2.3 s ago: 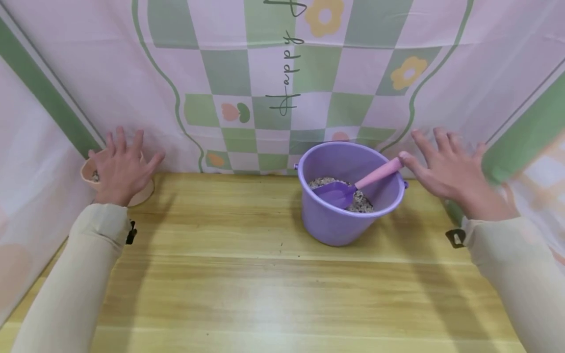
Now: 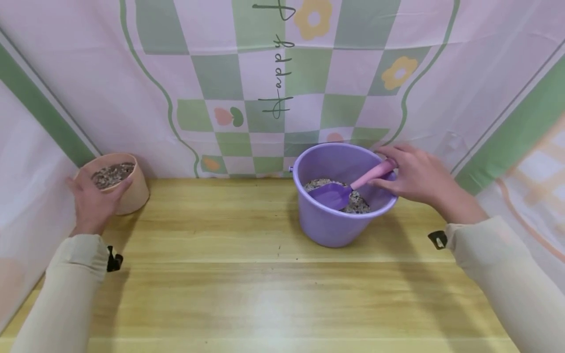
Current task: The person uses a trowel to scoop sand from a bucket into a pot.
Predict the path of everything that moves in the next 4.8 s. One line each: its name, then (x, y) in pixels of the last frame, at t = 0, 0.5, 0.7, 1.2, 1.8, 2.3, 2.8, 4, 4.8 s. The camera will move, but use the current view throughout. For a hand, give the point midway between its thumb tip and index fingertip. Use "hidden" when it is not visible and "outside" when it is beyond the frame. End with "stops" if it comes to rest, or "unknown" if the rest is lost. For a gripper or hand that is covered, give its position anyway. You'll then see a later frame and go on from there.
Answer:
small peach flower pot: (117, 182) (118, 182) (119, 181) (124, 180) (129, 180) (136, 179) (149, 179) (170, 181) (182, 184)
purple trowel with pink handle: (350, 188) (349, 188) (349, 188) (348, 189) (346, 190) (347, 189) (349, 191) (363, 188) (378, 188)
left hand: (122, 173) (119, 173) (119, 173) (119, 174) (121, 175) (126, 175) (138, 174) (162, 178) (174, 181)
right hand: (384, 169) (383, 170) (382, 172) (378, 182) (372, 185) (372, 184) (376, 183) (394, 182) (405, 187)

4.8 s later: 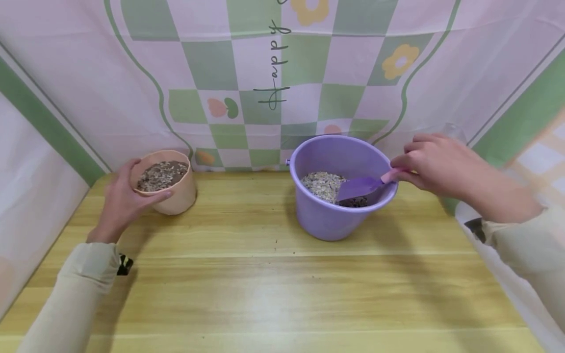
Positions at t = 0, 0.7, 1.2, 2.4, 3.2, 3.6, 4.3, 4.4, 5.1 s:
small peach flower pot: (165, 182) (177, 185) (187, 188) (209, 195) (219, 200) (222, 203) (217, 199) stops
purple trowel with pink handle: (377, 182) (370, 190) (371, 191) (375, 189) (374, 191) stops
left hand: (167, 175) (178, 179) (188, 182) (211, 192) (224, 199) (228, 203) (243, 187) (250, 183) (310, 174)
right hand: (405, 181) (404, 188) (394, 190) (397, 189) (397, 191) (396, 191) stops

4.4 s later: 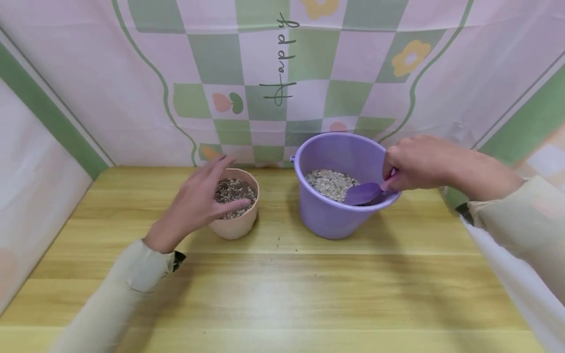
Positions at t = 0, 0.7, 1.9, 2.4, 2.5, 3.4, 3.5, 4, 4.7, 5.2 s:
purple trowel with pink handle: (376, 190) (376, 191) (374, 189) (371, 189) (371, 189) (365, 190) (365, 190) (361, 190) (359, 189) (355, 188)
left hand: (254, 180) (315, 172) (325, 177) unknown
right hand: (398, 190) (399, 189) (397, 187) (393, 189) (392, 188) (381, 189) (382, 190) (376, 191) stops

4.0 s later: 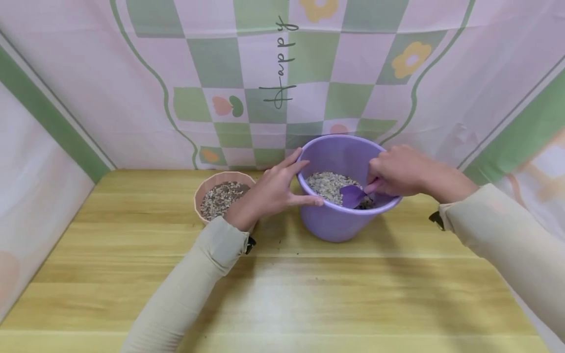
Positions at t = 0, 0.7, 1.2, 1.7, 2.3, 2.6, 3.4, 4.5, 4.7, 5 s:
purple trowel with pink handle: (362, 192) (360, 192) (356, 191) (356, 190) (352, 190) (350, 189) (349, 186) (350, 179) (352, 178) (356, 177)
right hand: (378, 194) (377, 195) (375, 193) (373, 194) (369, 191) (369, 191) (371, 186) (374, 179) (376, 178) (378, 178)

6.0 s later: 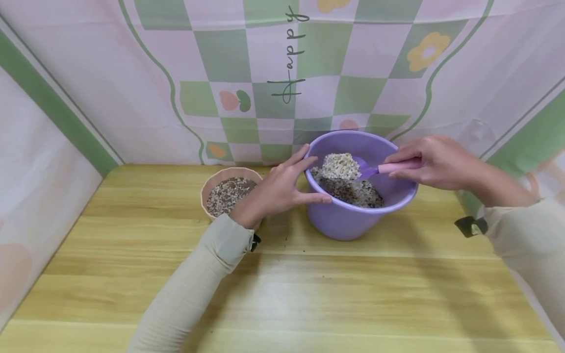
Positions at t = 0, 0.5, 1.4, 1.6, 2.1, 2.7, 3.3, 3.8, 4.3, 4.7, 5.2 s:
small peach flower pot: (228, 195) (228, 195) (228, 195) (228, 195) (228, 195) (228, 195) (238, 203) stops
purple trowel with pink handle: (373, 171) (374, 165) (363, 164) (357, 165) (349, 167) (338, 170) (327, 172) (316, 173) (304, 173) (296, 176) (291, 176)
left hand: (335, 177) (336, 177) (317, 173) (309, 177) (278, 181) (252, 188) (246, 194) (239, 199) (235, 201) stops
right hand: (401, 173) (403, 168) (390, 168) (384, 168) (375, 169) (363, 172) (351, 174) (341, 176) (329, 174) (321, 177) (316, 177)

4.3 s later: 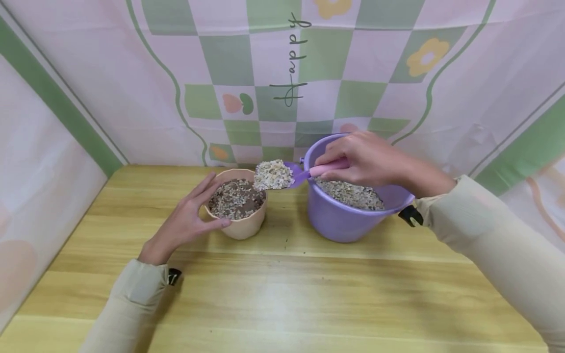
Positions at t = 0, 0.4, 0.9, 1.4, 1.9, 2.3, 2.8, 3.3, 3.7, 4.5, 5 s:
purple trowel with pink handle: (305, 175) (297, 178) (292, 178) (283, 177) (280, 178) (278, 180) (277, 182) (274, 182) (273, 182) (271, 180) (270, 173)
right hand: (330, 176) (321, 179) (317, 178) (307, 177) (303, 179) (301, 182) (299, 184) (297, 183) (294, 183) (294, 177) (292, 173)

